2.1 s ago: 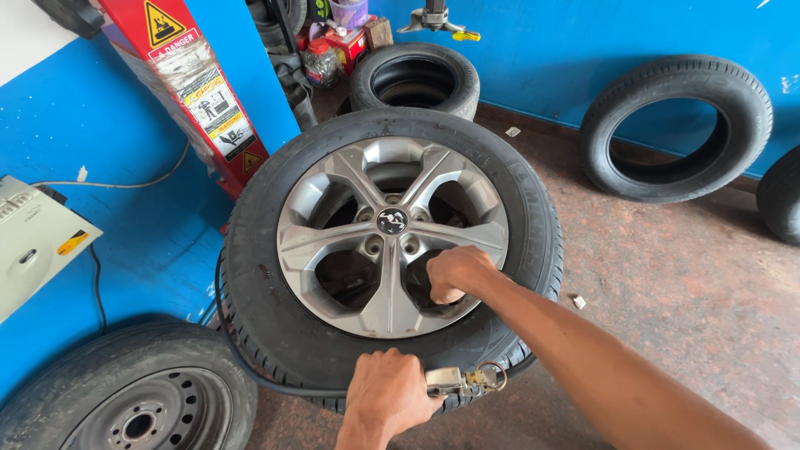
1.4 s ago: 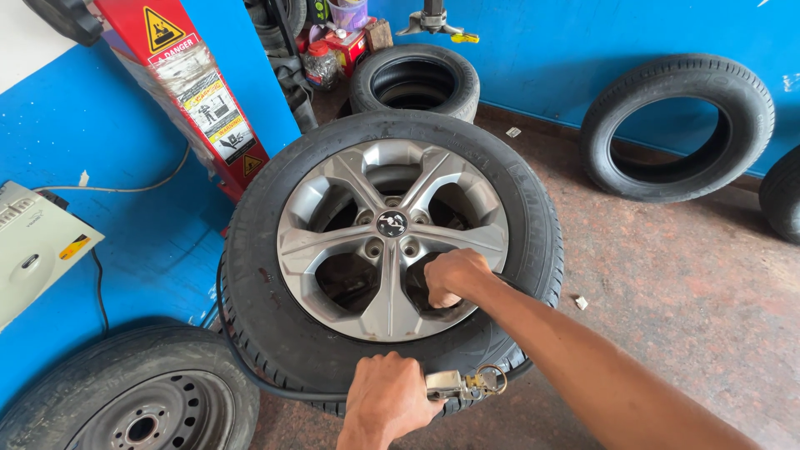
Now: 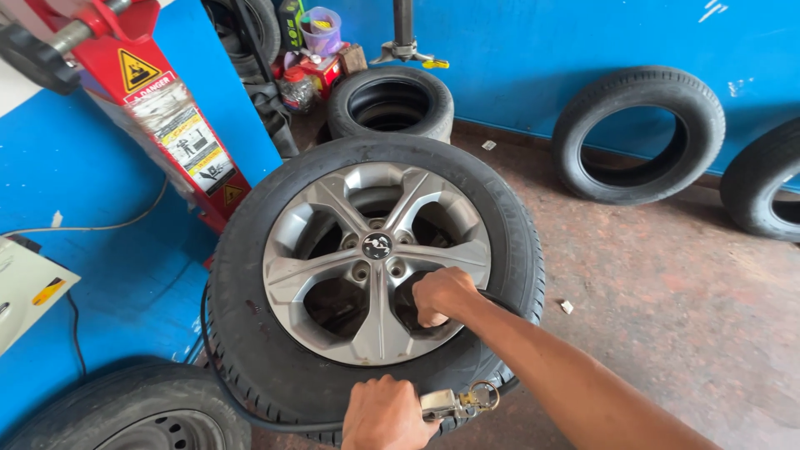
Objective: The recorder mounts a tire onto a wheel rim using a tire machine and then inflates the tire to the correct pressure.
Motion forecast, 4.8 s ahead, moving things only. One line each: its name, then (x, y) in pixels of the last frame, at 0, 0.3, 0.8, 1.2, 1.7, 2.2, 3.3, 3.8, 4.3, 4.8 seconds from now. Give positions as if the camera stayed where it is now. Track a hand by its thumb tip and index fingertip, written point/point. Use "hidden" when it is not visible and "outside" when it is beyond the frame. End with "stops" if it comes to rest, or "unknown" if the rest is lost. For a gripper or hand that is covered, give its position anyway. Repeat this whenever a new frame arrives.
left hand: (433, 428)/(407, 416) (433, 421)/(407, 408) (432, 430)/(408, 410) (434, 436)/(410, 417) (436, 432)/(413, 415) (428, 425)/(411, 414) (437, 428)/(404, 413) (436, 430)/(401, 418) (437, 426)/(407, 407) (412, 401)/(403, 407)

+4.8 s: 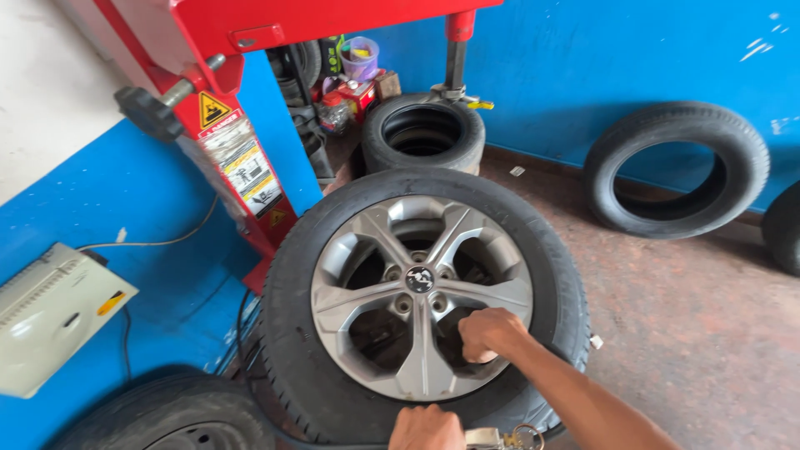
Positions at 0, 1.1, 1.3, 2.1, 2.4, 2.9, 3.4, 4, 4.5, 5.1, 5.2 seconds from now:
left hand: (456, 435)/(446, 440) (454, 436)/(443, 439) (456, 433)/(443, 439) (456, 433)/(444, 437) (454, 433)/(444, 439) (455, 433)/(442, 437) (454, 436)/(444, 440) outside/(451, 448) outside stops

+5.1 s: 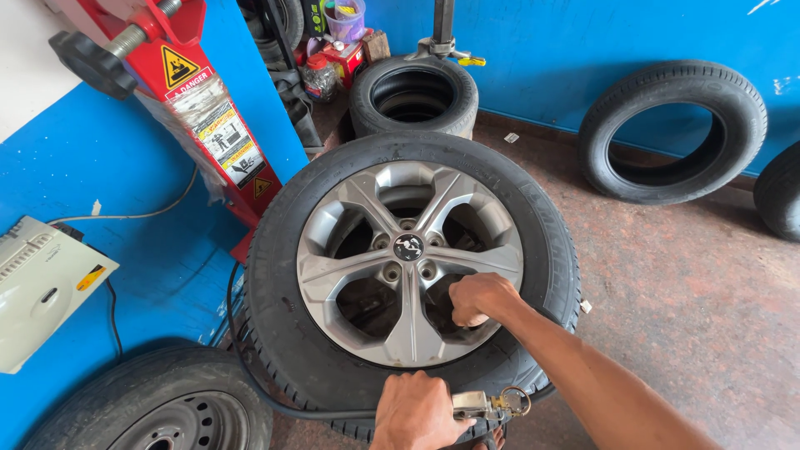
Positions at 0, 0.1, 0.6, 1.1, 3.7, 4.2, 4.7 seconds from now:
tire inflator gun with gauge and hose: (474, 404) (473, 405) (474, 405) (476, 407) (87, 105) (106, 105) hidden
left hand: (468, 427)/(437, 416) (468, 426)/(437, 415) (468, 428)/(434, 417) (470, 429)/(437, 420) (107, 102)/(110, 107) (124, 103)/(127, 108) (302, 290)/(292, 279)

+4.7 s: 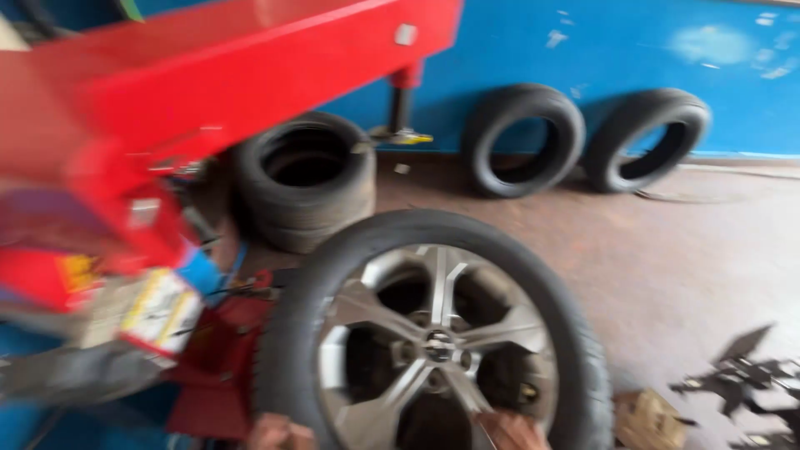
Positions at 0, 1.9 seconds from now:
silver alloy wheel with tire: (438, 347) (468, 303)
right hand: (503, 434)/(498, 399) (539, 342)/(515, 319)

